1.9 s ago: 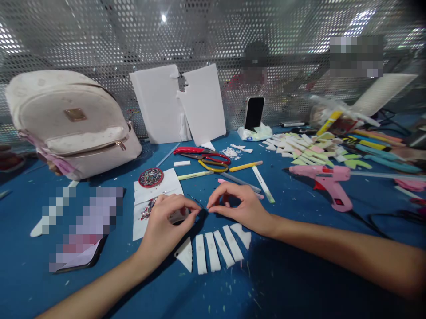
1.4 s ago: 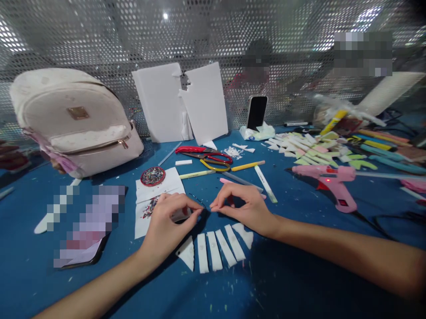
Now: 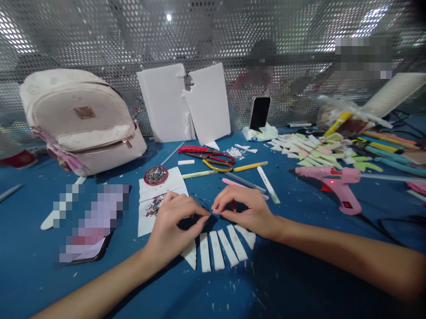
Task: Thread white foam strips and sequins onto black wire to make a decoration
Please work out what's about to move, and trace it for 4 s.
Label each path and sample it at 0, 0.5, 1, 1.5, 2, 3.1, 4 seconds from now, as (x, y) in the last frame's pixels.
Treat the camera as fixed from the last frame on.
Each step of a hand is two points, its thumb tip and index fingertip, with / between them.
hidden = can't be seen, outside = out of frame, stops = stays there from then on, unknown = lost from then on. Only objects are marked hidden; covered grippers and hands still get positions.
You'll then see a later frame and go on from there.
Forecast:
pink pen: (246, 188) (246, 188) (246, 188) (246, 188) hidden (278, 188) (276, 188)
white and green pen: (268, 184) (268, 184) (268, 184) (268, 184) (268, 184) (277, 181) (280, 181)
right hand: (218, 209)/(219, 213) (216, 216)/(216, 217) (216, 214)/(216, 216) (217, 208)/(218, 208) (229, 179)/(223, 174) (227, 180)/(222, 175) (226, 182)/(219, 179)

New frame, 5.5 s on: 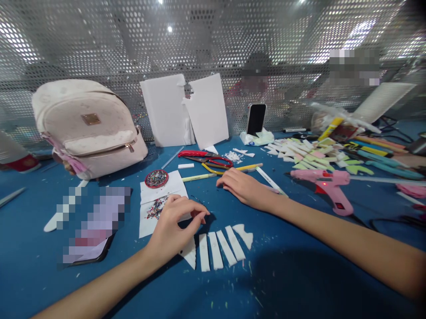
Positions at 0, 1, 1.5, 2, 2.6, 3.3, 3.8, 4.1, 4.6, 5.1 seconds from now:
orange-yellow pen: (248, 167) (254, 165) (246, 159) (246, 159) (242, 162) stops
right hand: (225, 186)/(219, 188) (235, 167)/(229, 169) (237, 169)/(229, 167) (234, 175)/(229, 171) (230, 178)/(223, 181) (219, 199)/(216, 201) (218, 198)/(212, 193) (229, 176)/(225, 170) (235, 181)/(232, 176) (215, 204)/(220, 193)

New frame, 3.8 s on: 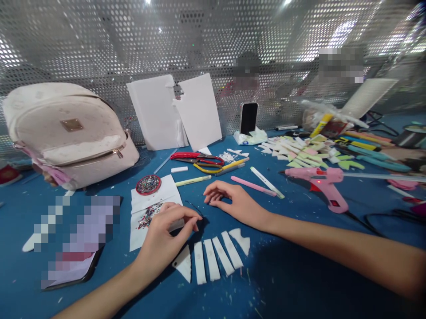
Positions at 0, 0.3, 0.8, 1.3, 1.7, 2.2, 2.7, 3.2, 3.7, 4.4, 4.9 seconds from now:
right hand: (213, 203)/(205, 197) (223, 178)/(219, 172) (229, 184)/(226, 178) (209, 210)/(214, 198) (210, 216)/(216, 205) (209, 214)/(215, 204) (209, 214)/(215, 205) (209, 216)/(215, 206) (209, 214)/(215, 205) stops

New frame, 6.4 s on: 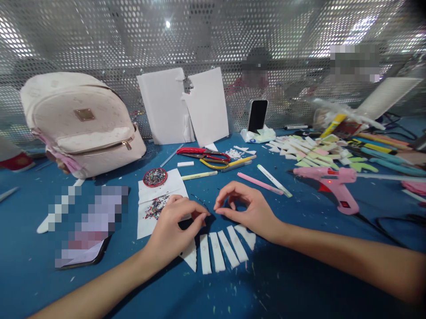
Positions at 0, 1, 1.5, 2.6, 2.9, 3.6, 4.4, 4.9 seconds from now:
left hand: (204, 213)/(210, 221) (208, 223)/(210, 229) (208, 217)/(212, 224) (216, 232)/(220, 237) (212, 224)/(219, 230) (204, 211)/(207, 220) (199, 206)/(202, 215) (201, 206)/(202, 215)
right hand: (216, 210)/(219, 203) (215, 215)/(219, 212) (217, 207)/(219, 207) (222, 192)/(215, 191) (223, 189)/(215, 189) (224, 189)/(216, 188) (220, 195)/(220, 192) (216, 200)/(209, 196)

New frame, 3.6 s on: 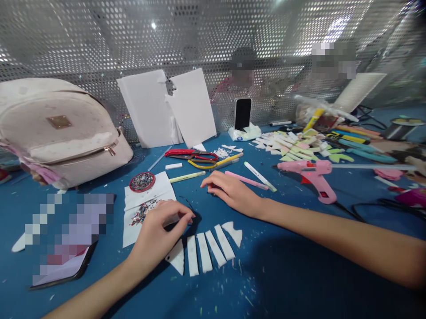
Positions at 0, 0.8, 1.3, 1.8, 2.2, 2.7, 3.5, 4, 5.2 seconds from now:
left hand: (190, 213)/(193, 221) (184, 208)/(188, 217) (186, 208)/(188, 216) (187, 208)/(188, 216) (186, 208)/(188, 215) (186, 209)/(189, 216) (186, 209)/(190, 217) (183, 207)/(185, 215) (188, 209)/(191, 220)
right hand: (210, 188)/(202, 188) (205, 195)/(205, 192) (203, 200)/(196, 197) (200, 203)/(195, 199) (202, 198)/(195, 198) (210, 188)/(204, 198) (207, 192)/(202, 197) (208, 200)/(203, 203) (206, 199)/(208, 193)

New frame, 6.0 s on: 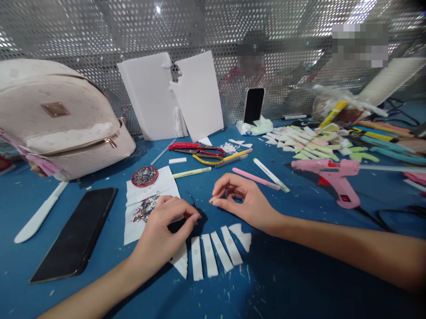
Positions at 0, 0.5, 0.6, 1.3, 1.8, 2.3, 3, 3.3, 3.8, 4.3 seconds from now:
right hand: (213, 200)/(216, 195) (213, 198)/(217, 194) (213, 197)/(217, 194) (213, 199)/(217, 196) (213, 199)/(217, 196) (211, 199)/(217, 197) (213, 199)/(217, 197) (212, 199)/(216, 197) (210, 210)/(211, 208) (209, 212)/(209, 211)

